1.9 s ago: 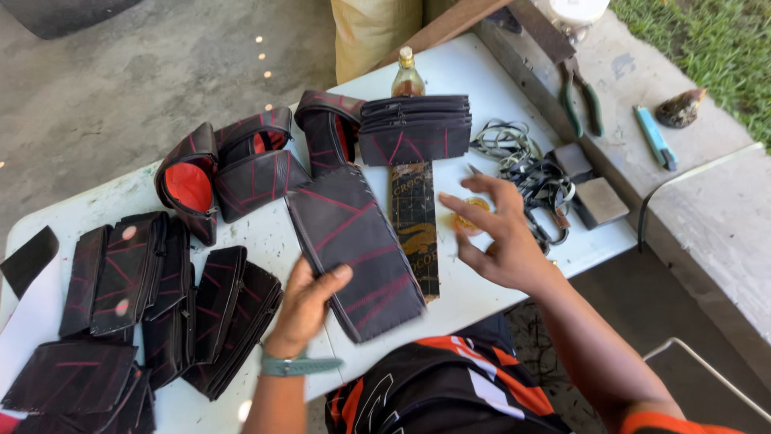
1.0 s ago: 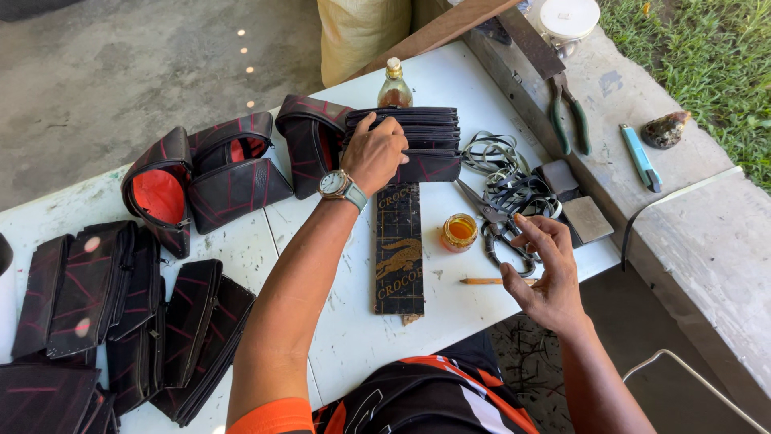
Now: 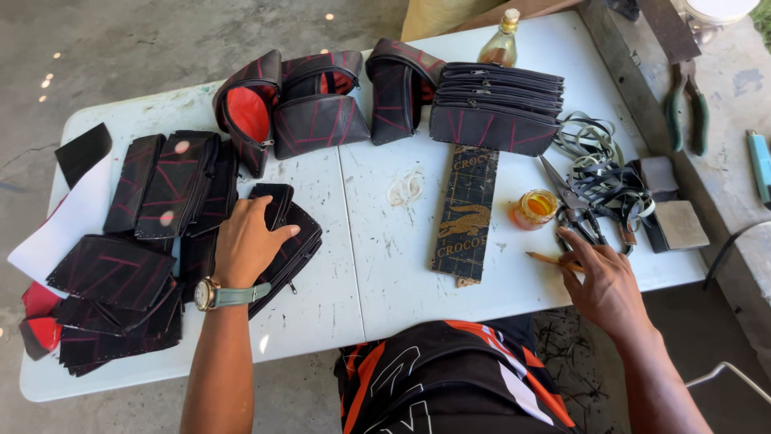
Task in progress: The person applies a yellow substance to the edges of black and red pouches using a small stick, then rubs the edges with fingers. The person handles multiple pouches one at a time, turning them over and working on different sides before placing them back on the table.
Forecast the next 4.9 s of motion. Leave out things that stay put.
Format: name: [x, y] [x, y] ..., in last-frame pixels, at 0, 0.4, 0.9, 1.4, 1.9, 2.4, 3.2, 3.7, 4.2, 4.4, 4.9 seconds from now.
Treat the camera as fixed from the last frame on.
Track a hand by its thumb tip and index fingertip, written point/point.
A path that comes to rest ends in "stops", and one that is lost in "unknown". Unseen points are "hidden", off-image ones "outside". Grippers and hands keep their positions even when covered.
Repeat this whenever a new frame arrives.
black zip pouch with red lines: [263, 219] [251, 231] [345, 197] [371, 212] [376, 251] [381, 250] [449, 283] [471, 289] stops
small orange wooden stick: [554, 262] [584, 251] [608, 216] [579, 191] [584, 201] [589, 210] [568, 222] [525, 242] [524, 253] [536, 254] [524, 261]
left hand: [295, 229]/[266, 197] [269, 231]/[260, 227] [316, 189]/[328, 177] [335, 221]/[342, 218] [368, 232]/[329, 211] [386, 233]/[342, 201] [424, 245]/[423, 228] [449, 246]/[449, 225] [444, 249]/[444, 230] stops
right hand: [562, 274]/[560, 227] [583, 258]/[598, 217] [613, 220]/[634, 187] [589, 191]/[586, 162] [551, 188]/[543, 180] [601, 207]/[606, 181] [578, 232]/[605, 183] [536, 246]/[561, 213] [553, 254]/[571, 236] [566, 255]/[590, 223] [548, 259]/[570, 249]

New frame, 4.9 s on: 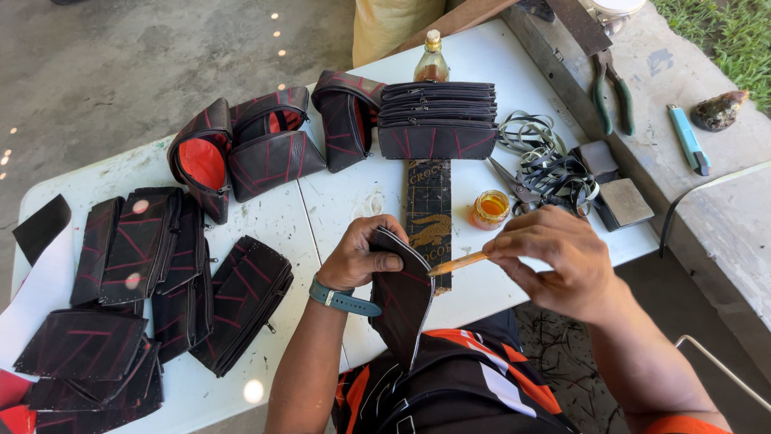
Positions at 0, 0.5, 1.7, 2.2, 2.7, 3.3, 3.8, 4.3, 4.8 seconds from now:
black zip pouch with red lines: [401, 295] [400, 292] [311, 285] [326, 234] [376, 224] [358, 218] [349, 216] [359, 221] [365, 221]
small orange wooden stick: [466, 260] [485, 255] hidden [543, 192] [473, 247] [478, 253] [471, 271] [471, 276] [476, 285]
left hand: [398, 264]/[400, 246] [398, 281]/[400, 262] [333, 298]/[329, 284] [360, 265]/[351, 237] [398, 256]/[393, 229] [390, 255]/[386, 233] [390, 258]/[382, 225] [393, 261]/[390, 238] [395, 268]/[395, 245]
right hand: [489, 254]/[502, 242] [509, 249]/[514, 240] [502, 189]/[489, 179] [557, 200]/[581, 174] [481, 255]/[505, 229] [497, 262]/[522, 240] [495, 276]/[503, 256] [490, 282]/[510, 260] [494, 292]/[514, 267]

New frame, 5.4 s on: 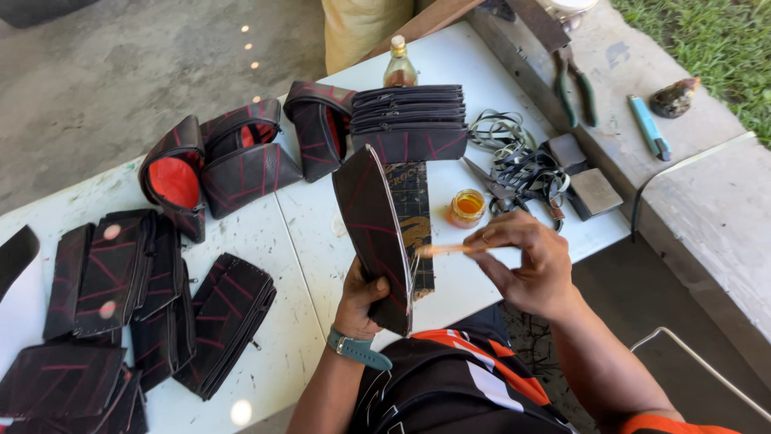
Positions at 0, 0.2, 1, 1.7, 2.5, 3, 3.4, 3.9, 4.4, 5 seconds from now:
black zip pouch with red lines: [375, 237] [378, 248] [324, 252] [367, 235] [400, 238] [403, 237] [402, 234] [399, 239] [394, 246] [397, 237]
small orange wooden stick: [453, 250] [441, 270] [477, 259] [511, 247] stops
left hand: [387, 283]/[390, 242] [386, 290]/[390, 246] [335, 267]/[322, 239] [367, 245]/[359, 228] [389, 248]/[393, 226] [391, 249]/[393, 224] [392, 247]/[393, 223] [392, 249]/[391, 226] stops
right hand: [468, 257]/[488, 242] [465, 272]/[468, 230] [473, 246]/[472, 209] [491, 257]/[484, 209] [442, 296]/[417, 232] [434, 292]/[399, 269] [426, 292]/[392, 261] [436, 270]/[414, 236] [439, 257]/[422, 214] [417, 297]/[390, 279]

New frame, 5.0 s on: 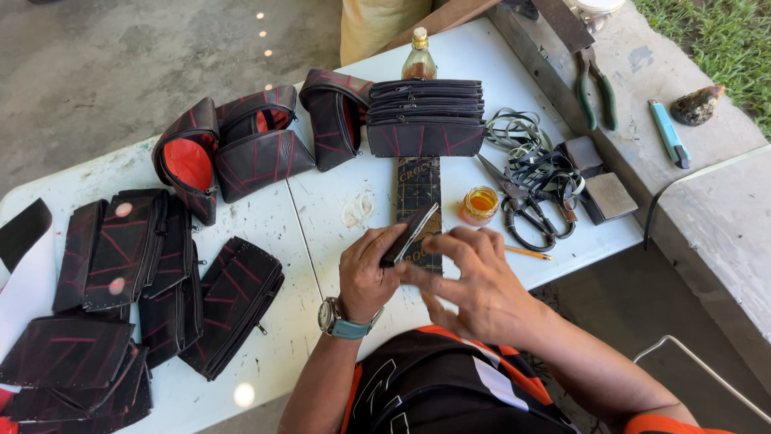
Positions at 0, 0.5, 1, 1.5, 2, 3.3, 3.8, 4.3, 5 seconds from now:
black zip pouch with red lines: [410, 235] [405, 241] [407, 241] [370, 248] [331, 247] [401, 247] [407, 224] [405, 229] [409, 265]
left hand: [402, 249]/[400, 223] [400, 249]/[394, 229] [401, 246]/[398, 227] [368, 252]/[362, 242] [346, 263]/[323, 241] [392, 258]/[405, 243] [402, 232]/[412, 218] [398, 241]/[406, 221] [406, 271]/[418, 234]
right hand: [428, 296]/[403, 277] [440, 282]/[420, 248] [439, 285]/[411, 260] [495, 225]/[485, 192] [487, 249]/[490, 221] [457, 288]/[435, 231] [447, 303]/[416, 263] [454, 283]/[419, 254] [464, 256]/[451, 202]

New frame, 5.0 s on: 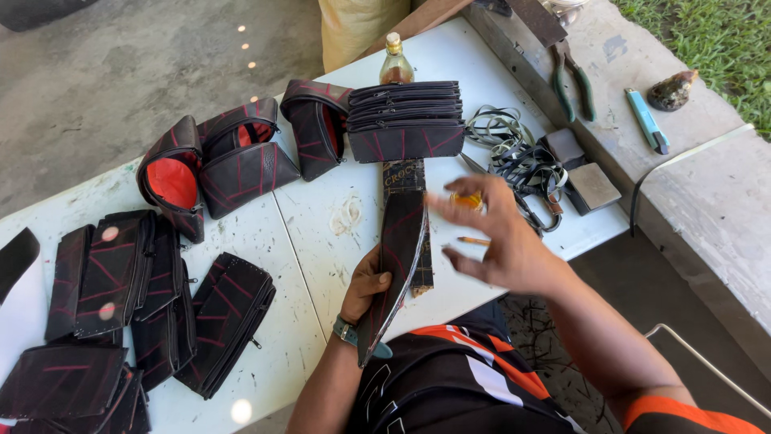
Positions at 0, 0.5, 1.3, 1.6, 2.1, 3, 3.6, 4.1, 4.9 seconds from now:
black zip pouch with red lines: [395, 268] [377, 239] [369, 234] [373, 231] [379, 227] [383, 253] [396, 279] [388, 234] [352, 236]
left hand: [392, 275]/[404, 236] [376, 244]/[379, 215] [368, 240]/[374, 210] [373, 236]/[379, 210] [380, 232]/[384, 206] [379, 255]/[389, 223] [388, 290]/[404, 247] [385, 240]/[396, 217] [355, 253]/[360, 228]
right hand: [445, 257]/[427, 203] [436, 286]/[403, 265] [473, 224]/[471, 203] [476, 220]/[473, 202] [445, 321]/[399, 266] [431, 301]/[399, 269] [448, 255]/[424, 208] [431, 313]/[396, 272] [465, 237]/[466, 208]

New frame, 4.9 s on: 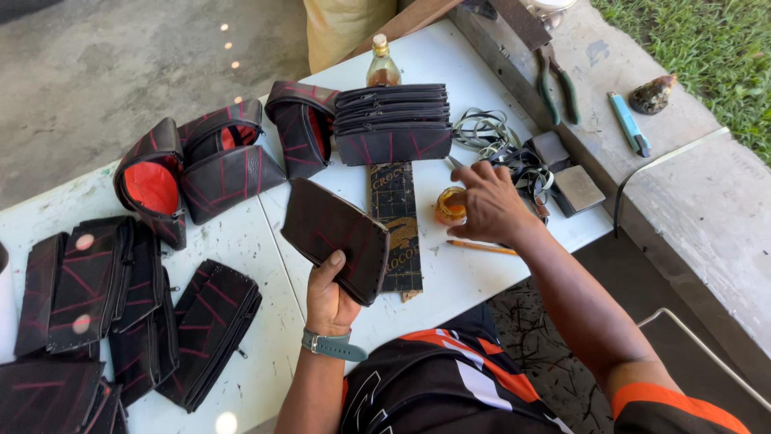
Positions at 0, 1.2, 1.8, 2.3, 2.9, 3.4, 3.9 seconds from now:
black zip pouch with red lines: [337, 239] [355, 238] [350, 233] stops
left hand: [341, 256]/[345, 230] [357, 243]/[361, 238] [354, 239]/[357, 229] [347, 242]/[353, 230] [344, 241]/[344, 242] [349, 244]/[352, 244] [347, 242]/[351, 244]
right hand: [451, 237]/[451, 208] [425, 290]/[403, 240] [421, 272]/[396, 241] [423, 270]/[399, 236] [460, 218]/[455, 203] [413, 289]/[392, 231] [406, 276]/[380, 252]

